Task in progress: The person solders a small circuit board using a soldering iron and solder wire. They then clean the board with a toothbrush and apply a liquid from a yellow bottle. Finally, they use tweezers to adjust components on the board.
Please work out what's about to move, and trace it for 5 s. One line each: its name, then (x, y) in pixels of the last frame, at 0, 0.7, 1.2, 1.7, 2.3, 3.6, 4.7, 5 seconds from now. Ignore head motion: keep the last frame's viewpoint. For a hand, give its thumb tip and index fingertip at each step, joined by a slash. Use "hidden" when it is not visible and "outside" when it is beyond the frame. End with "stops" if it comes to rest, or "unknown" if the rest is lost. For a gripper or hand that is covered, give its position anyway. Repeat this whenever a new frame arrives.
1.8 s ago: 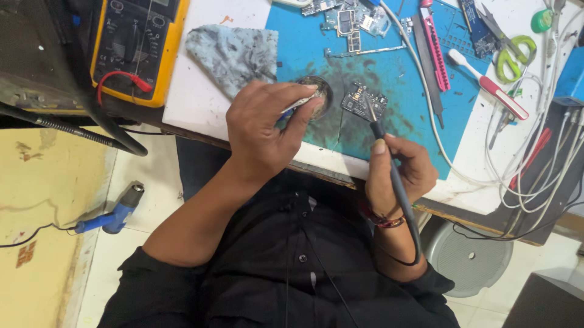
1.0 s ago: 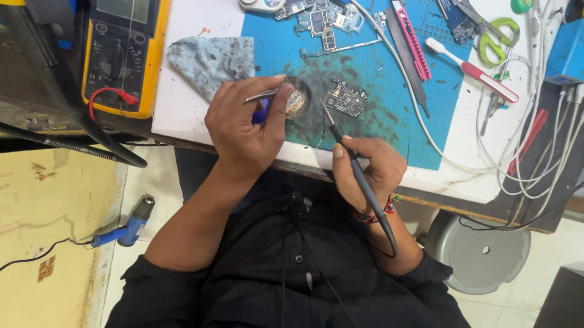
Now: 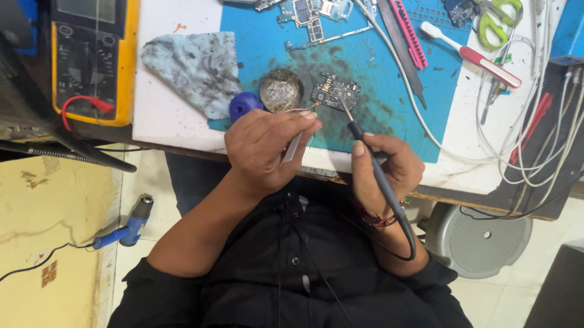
soldering iron with dark handle: (373, 164) (355, 122) (353, 159) (349, 157) stops
metal tweezers: (294, 146) (288, 126) (291, 117) (292, 116) (291, 115) (280, 112) (285, 109) (288, 110)
blue spool of copper solder wick: (245, 107) (256, 108) (249, 100) (247, 98) stops
left hand: (317, 125)/(309, 117) (310, 118)/(302, 108) (313, 108)/(304, 97) (314, 109)/(305, 97) (315, 109)/(304, 97) (310, 108)/(298, 95) (311, 103)/(302, 93) (311, 104)/(303, 96)
right hand: (361, 143)/(369, 135) (337, 116)/(357, 78) (341, 150)/(349, 140) (336, 144)/(342, 138) (338, 147)/(349, 141) (335, 146)/(343, 139) (337, 145)/(345, 142) (337, 148)/(344, 144)

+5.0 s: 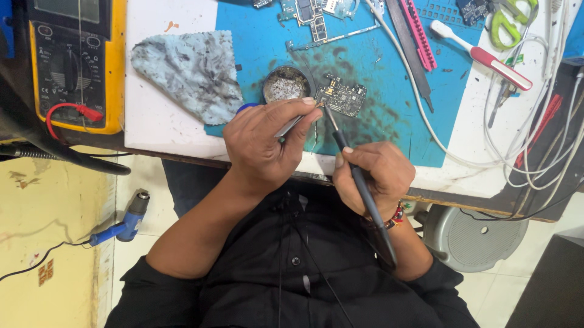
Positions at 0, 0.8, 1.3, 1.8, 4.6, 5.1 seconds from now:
metal tweezers: (292, 125) (284, 130) (245, 125) (224, 38) stops
blue spool of copper solder wick: (247, 109) (251, 108) (258, 122) stops
left hand: (316, 114)/(308, 106) (315, 117)/(303, 106) (288, 107)/(276, 93) (281, 110)/(269, 83) unknown

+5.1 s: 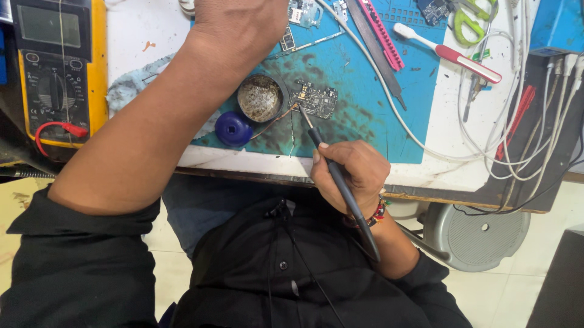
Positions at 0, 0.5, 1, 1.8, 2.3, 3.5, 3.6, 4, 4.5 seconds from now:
round metal flux tin: (260, 97) (260, 97) (260, 97) (242, 88) stops

